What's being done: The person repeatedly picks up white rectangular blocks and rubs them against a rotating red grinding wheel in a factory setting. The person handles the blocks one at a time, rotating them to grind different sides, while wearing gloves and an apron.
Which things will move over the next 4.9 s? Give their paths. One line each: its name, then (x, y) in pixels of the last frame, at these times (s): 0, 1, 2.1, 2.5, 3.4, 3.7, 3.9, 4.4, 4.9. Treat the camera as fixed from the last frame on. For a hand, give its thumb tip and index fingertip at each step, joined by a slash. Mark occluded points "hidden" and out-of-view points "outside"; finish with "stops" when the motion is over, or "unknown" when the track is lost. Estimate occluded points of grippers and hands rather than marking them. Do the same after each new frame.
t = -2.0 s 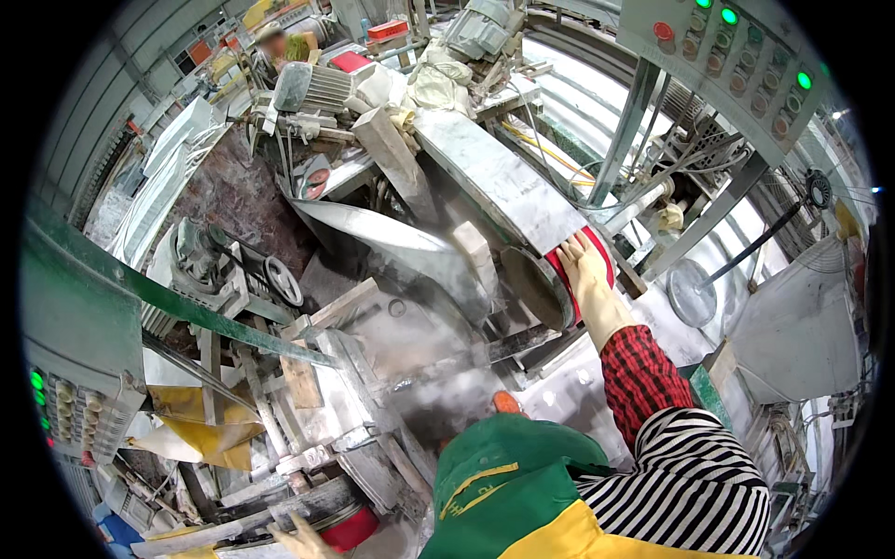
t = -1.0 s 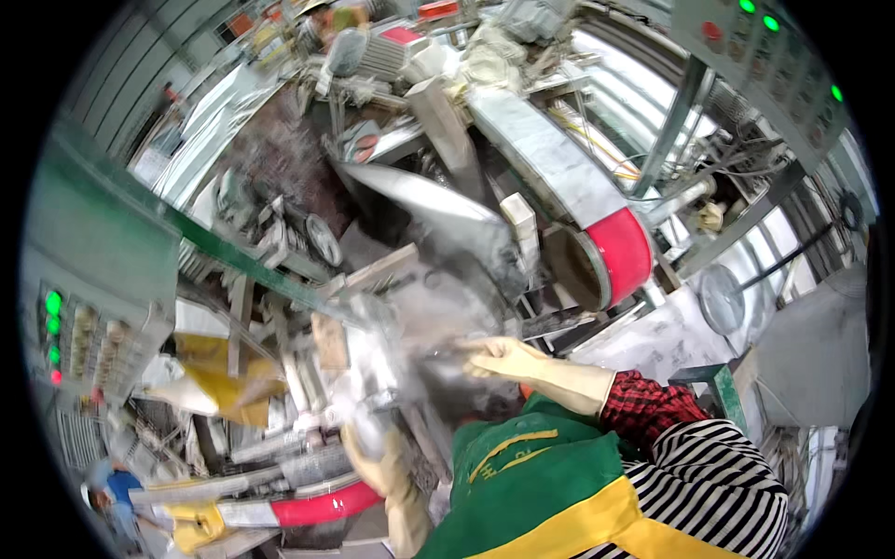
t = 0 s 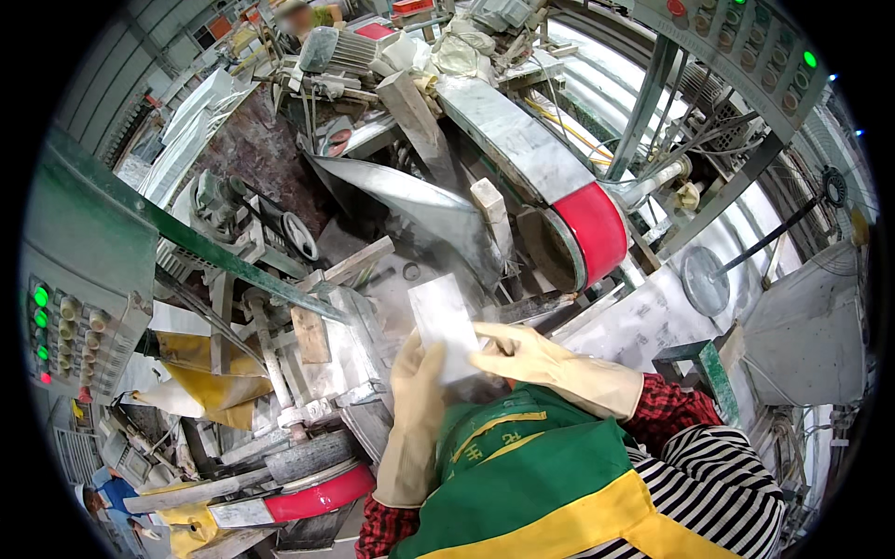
white marble tile: (445, 327) (468, 346) (466, 301) (495, 311) (502, 299) (551, 223) (565, 192) (567, 182) (577, 180)
left hand: (446, 346)/(438, 321) (435, 309)/(441, 305) (452, 330)/(453, 325) (499, 340)/(466, 280) (508, 318)/(465, 283) (444, 378)/(427, 357) (385, 416)/(377, 408) (354, 446)/(353, 440) (309, 509)/(311, 507)
right hand: (476, 358)/(469, 329) (506, 315)/(480, 309) (491, 306)/(484, 269) (514, 324)/(488, 280) (527, 318)/(497, 291) (553, 240)/(565, 218) (563, 210)/(580, 193) (571, 199)/(593, 188) (594, 192)/(589, 188)

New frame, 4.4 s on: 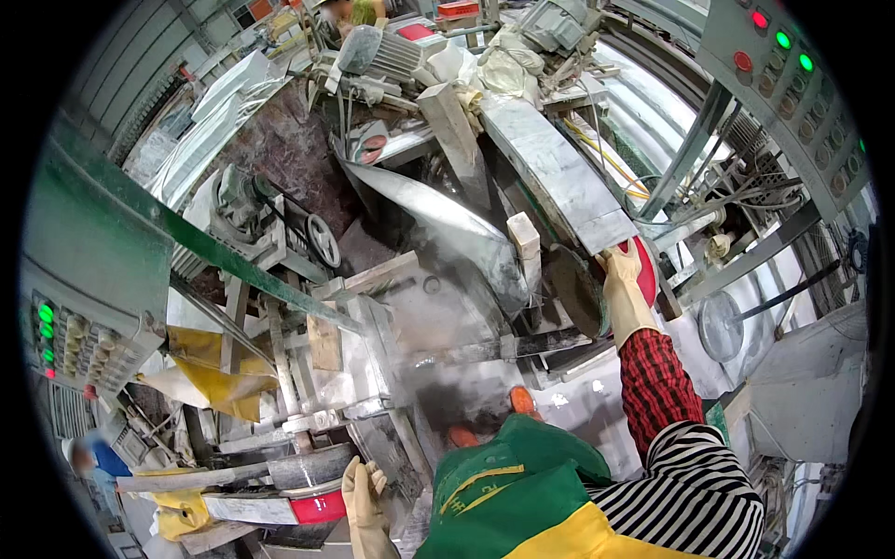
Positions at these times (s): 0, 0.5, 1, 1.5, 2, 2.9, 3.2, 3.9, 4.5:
white marble tile: (277, 510) (277, 510) (272, 515) (334, 485) (439, 439) (458, 458) (496, 394) (619, 241) (603, 246)
left hand: (359, 465)/(358, 457) (305, 515)/(307, 512) (294, 491)/(277, 513) (360, 476)/(344, 463) (436, 418)/(419, 389) (431, 372)/(432, 356) (491, 406)/(460, 361) (418, 435)/(402, 419) (282, 488)/(253, 497)
right hand: (605, 242)/(628, 232) (628, 236)/(623, 230) (587, 314)/(586, 301) (492, 386)/(482, 369) (456, 389)/(451, 341) (494, 432)/(467, 387) (516, 371)/(508, 335) (596, 252)/(612, 244) (592, 310)/(595, 296)

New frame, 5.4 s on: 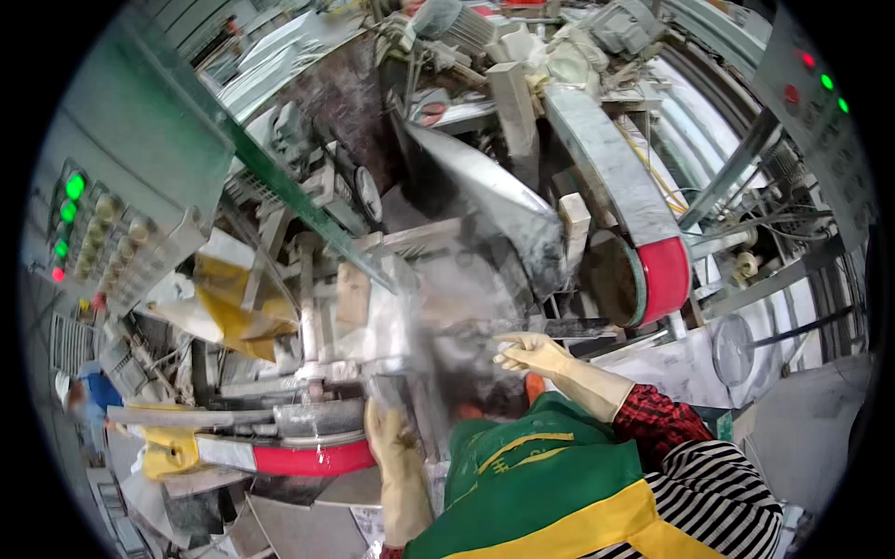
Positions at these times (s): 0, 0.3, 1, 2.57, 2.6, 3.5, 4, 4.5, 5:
white marble tile: (387, 401) (469, 354) (482, 346) (524, 329) (528, 329) (540, 368) (547, 376) (549, 364) (648, 254)
left hand: (388, 409)/(376, 398) (464, 365)/(461, 339) (490, 368)/(468, 326) (506, 349)/(502, 326) (516, 353)/(510, 326) (536, 353)/(508, 301) (518, 327)/(511, 312) (465, 305)/(481, 314) (306, 449)/(278, 449)
right hand: (506, 352)/(496, 339) (491, 372)/(479, 336) (513, 374)/(504, 335) (534, 328)/(520, 313) (535, 330)/(519, 313) (555, 354)/(532, 337) (564, 365)/(532, 344) (559, 359)/(530, 333) (631, 270)/(644, 257)

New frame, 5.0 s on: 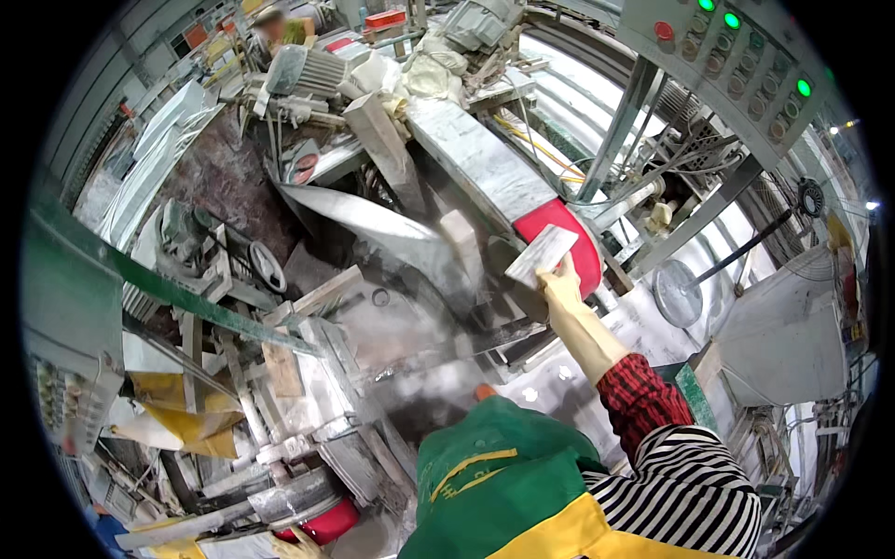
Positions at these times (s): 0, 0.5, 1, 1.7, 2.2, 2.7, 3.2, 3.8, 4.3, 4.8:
white marble tile: (541, 256) (549, 219) (542, 219) (542, 219) (542, 219) (542, 219) hidden hidden hidden hidden
white marble tile: hidden hidden hidden (322, 449) (425, 390) (417, 382) (425, 380) (427, 365) (407, 369) (425, 366)
left hand: (289, 525)/(264, 532) (296, 528)/(269, 532) (283, 505)/(257, 513) (353, 465)/(308, 449) (421, 410)/(402, 371) (416, 404)/(395, 367) (430, 419)/(390, 347) (428, 394)/(391, 344) (379, 375)/(417, 351) (382, 366)/(436, 347)
right hand: (536, 269)/(548, 251) (539, 229)/(560, 218) (549, 239)/(553, 227) (430, 378)/(417, 352) (435, 383)/(423, 356) (446, 403)/(431, 365) (458, 403)/(441, 364) (463, 393)/(448, 354) (453, 398)/(438, 348) (448, 384)/(440, 323)

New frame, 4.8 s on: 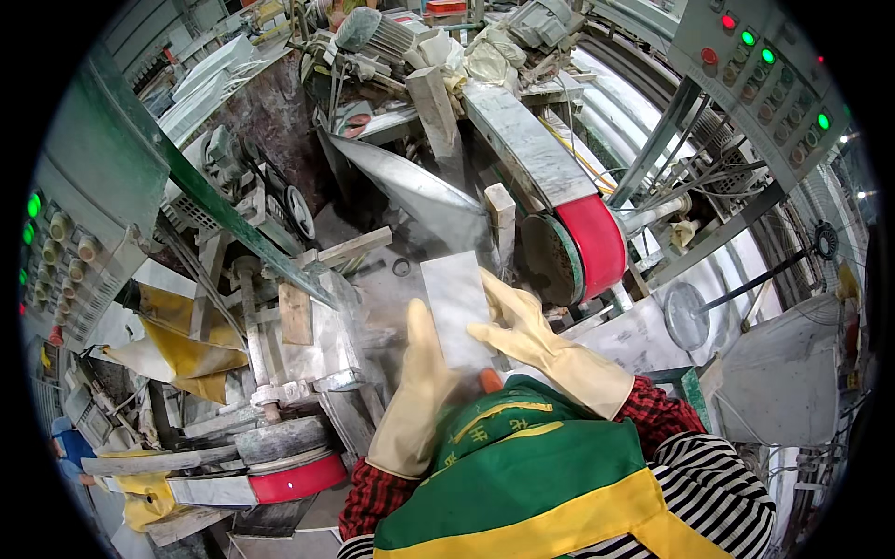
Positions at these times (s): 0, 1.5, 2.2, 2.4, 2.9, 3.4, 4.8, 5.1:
white marble tile: (459, 309) (506, 279) (521, 257) (548, 235) (577, 199) (577, 197) (577, 186) (577, 186)
white marble tile: hidden (245, 488) (233, 489) (257, 492) (290, 439) (380, 374) (491, 306) (515, 314)
left hand: (419, 300)/(472, 292) (269, 421)/(246, 425) (255, 471)/(244, 485) (272, 474)/(254, 480) (310, 443)/(279, 437) (391, 409)/(361, 378) (474, 340)/(453, 305) (461, 317)/(432, 275)
right hand: (477, 331)/(478, 272) (531, 283)/(519, 282) (532, 274)/(521, 265) (559, 252)/(556, 237) (570, 213)/(582, 207) (569, 213)/(580, 203) (502, 354)/(489, 318) (516, 349)/(487, 322)

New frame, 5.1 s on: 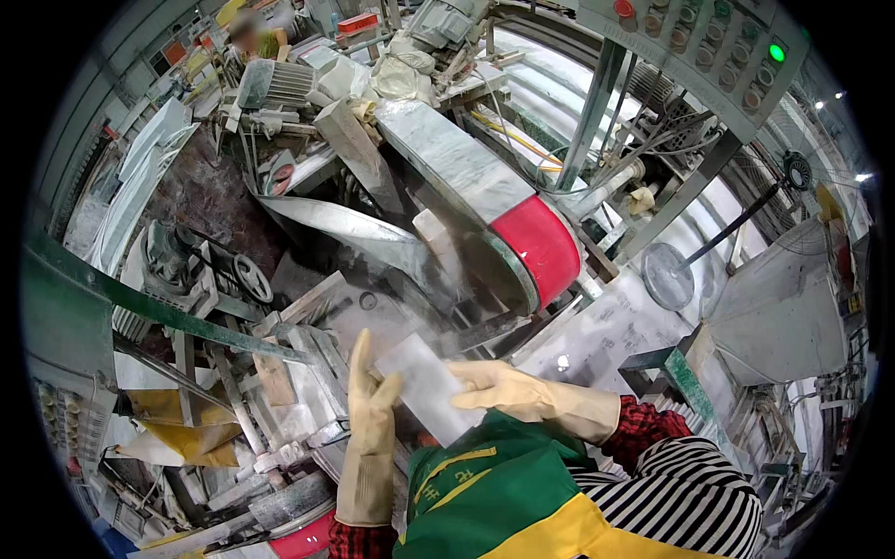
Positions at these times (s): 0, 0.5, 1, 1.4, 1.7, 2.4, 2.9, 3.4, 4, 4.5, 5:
white marble tile: (429, 389) (502, 246) (518, 214) (519, 217) (508, 217) (508, 217) (508, 217) (508, 217) hidden hidden hidden
white marble tile: hidden hidden hidden (265, 553) (273, 552) (294, 550) (385, 409) (408, 401) (419, 406) (499, 265) (528, 221)
left hand: (402, 375)/(369, 335) (445, 407)/(423, 371) (354, 454)/(340, 441) (292, 500)/(272, 503) (266, 524)/(244, 535) (302, 527)/(273, 532) (381, 416)/(371, 394) (399, 404)/(399, 382) (392, 379)/(367, 345) (442, 418)/(421, 382) (354, 457)/(342, 443)
right hand: (457, 403)/(430, 373) (503, 270)/(516, 245) (506, 232)/(523, 220) (540, 231)/(539, 218) (499, 306)/(498, 292) (464, 365)/(459, 350) (414, 414)/(396, 382) (415, 370)/(411, 334) (453, 411)/(429, 375) (502, 285)/(510, 258) (518, 242)/(534, 226)

